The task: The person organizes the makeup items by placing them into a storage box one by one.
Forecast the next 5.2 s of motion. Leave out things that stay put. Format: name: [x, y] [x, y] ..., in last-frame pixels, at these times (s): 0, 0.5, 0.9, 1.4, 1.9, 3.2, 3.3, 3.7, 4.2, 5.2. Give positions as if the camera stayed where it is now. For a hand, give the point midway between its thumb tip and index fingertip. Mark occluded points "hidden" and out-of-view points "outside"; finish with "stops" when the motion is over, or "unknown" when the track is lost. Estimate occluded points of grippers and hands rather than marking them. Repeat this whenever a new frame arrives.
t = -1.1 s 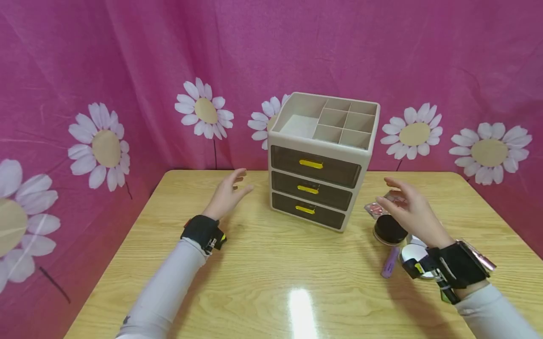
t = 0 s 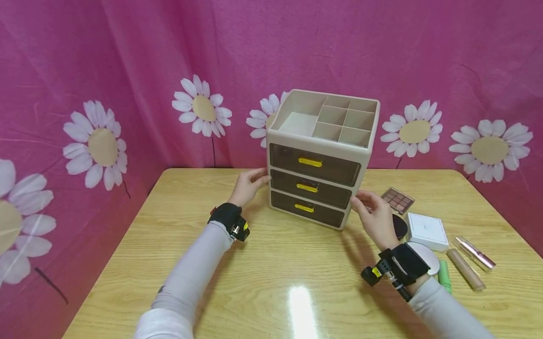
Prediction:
beige makeup storage box: [318, 153] [318, 153] [316, 153] [312, 148] [312, 147] stops
left hand: [273, 173] [273, 173] [271, 174] [270, 175] [269, 176] [269, 177] [269, 177] [262, 174] [268, 176] [268, 178]
right hand: [353, 195] [354, 196] [352, 193] [350, 187] [350, 183] [349, 179] [349, 179] [349, 179] [349, 179] [358, 167]

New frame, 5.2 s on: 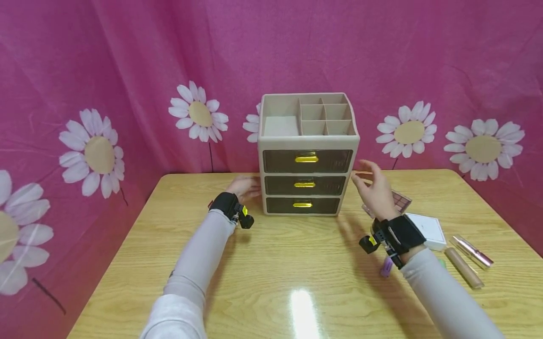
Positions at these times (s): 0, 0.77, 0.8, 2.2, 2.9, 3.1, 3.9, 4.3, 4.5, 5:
translucent drawer with gold handle: [307, 161] [307, 161] [307, 161] [308, 165] [310, 174] [310, 176] [312, 182] stops
right hand: [355, 168] [306, 163] [305, 163] [305, 166] [307, 181] [306, 187] [307, 197] [306, 201] [306, 203] [304, 207]

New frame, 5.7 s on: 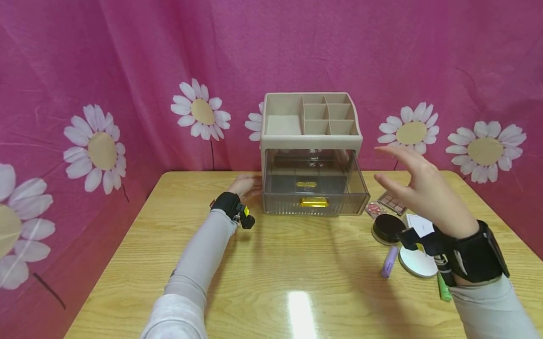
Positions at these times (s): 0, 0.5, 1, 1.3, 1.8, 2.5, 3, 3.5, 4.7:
round powder jar with black lid: [389, 229] [389, 229] [385, 228] [385, 228] [384, 228] [392, 200] [392, 155] [334, 148] [285, 173]
right hand: [371, 166] [376, 202] [376, 219] [377, 223] [376, 223] [381, 196] [379, 154] [326, 150] [285, 174]

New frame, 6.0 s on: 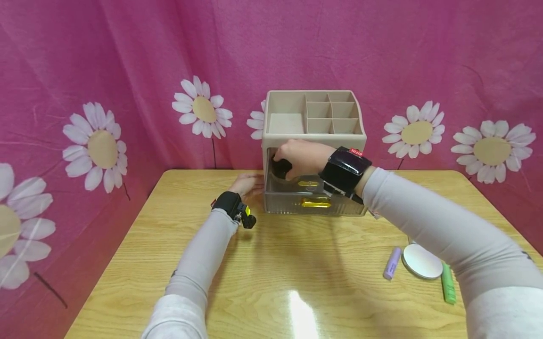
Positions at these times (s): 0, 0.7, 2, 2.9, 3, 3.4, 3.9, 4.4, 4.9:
right hand: [286, 172] [288, 170] [358, 147] [400, 224] [400, 231] [404, 247] [403, 256] stops

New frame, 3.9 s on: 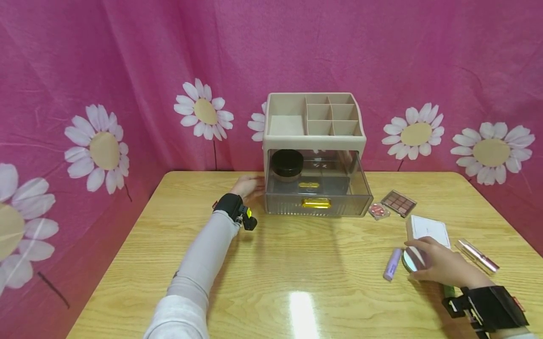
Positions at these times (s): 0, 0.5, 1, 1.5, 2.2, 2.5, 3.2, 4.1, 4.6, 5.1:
round silver compact: [419, 261] [419, 261] [418, 261] [418, 260] [431, 202] [419, 165] [349, 138] [287, 175] [289, 177] [290, 182]
white square box: [428, 232] [429, 232] [416, 233] stops
right hand: [403, 258] [404, 258] [405, 257] [405, 256] [417, 202] [409, 168] [340, 144] [285, 178] [286, 180] [288, 184]

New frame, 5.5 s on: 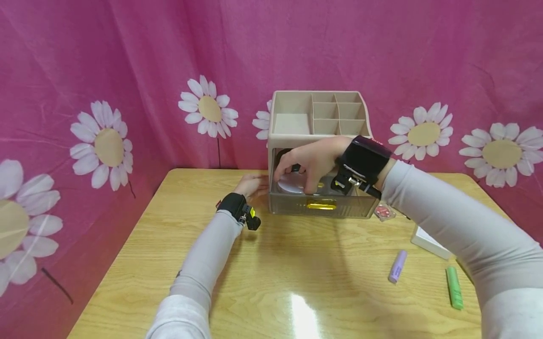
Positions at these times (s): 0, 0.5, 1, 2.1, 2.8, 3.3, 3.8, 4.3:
right hand: [294, 185] [291, 188] [288, 192] [288, 190] [336, 144] [409, 159] [426, 200] [421, 227]

